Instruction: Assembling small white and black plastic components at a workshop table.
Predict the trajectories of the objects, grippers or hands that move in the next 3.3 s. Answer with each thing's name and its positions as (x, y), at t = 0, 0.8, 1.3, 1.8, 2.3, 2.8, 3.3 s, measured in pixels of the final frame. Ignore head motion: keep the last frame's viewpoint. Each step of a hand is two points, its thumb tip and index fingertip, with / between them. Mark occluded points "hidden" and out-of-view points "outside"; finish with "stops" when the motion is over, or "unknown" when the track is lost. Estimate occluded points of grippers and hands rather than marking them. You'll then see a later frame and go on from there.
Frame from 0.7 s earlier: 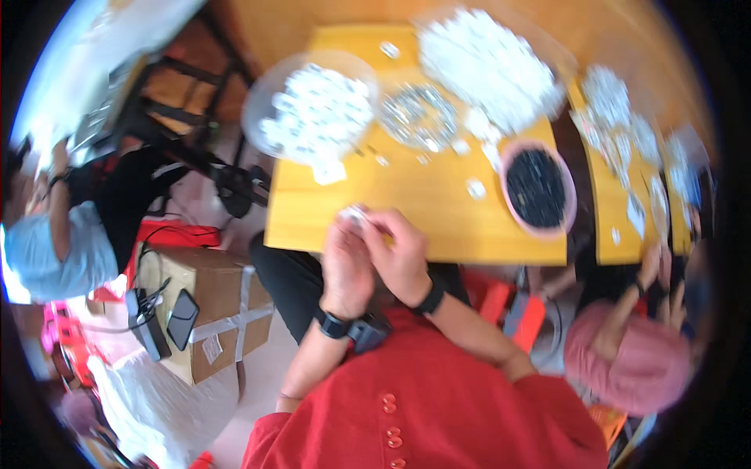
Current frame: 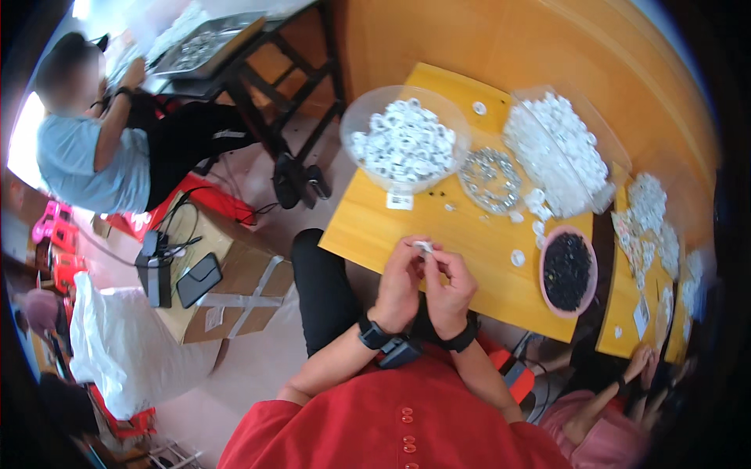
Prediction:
small round white plastic component: (424, 246) (415, 249) (416, 247) (414, 247) (415, 248) (411, 249) (406, 250)
left hand: (414, 246)/(423, 239) (405, 250)/(414, 242) (408, 250)/(417, 237) (412, 252)/(419, 238) (407, 250)/(416, 241) (402, 249)/(410, 241) (391, 242)/(405, 238)

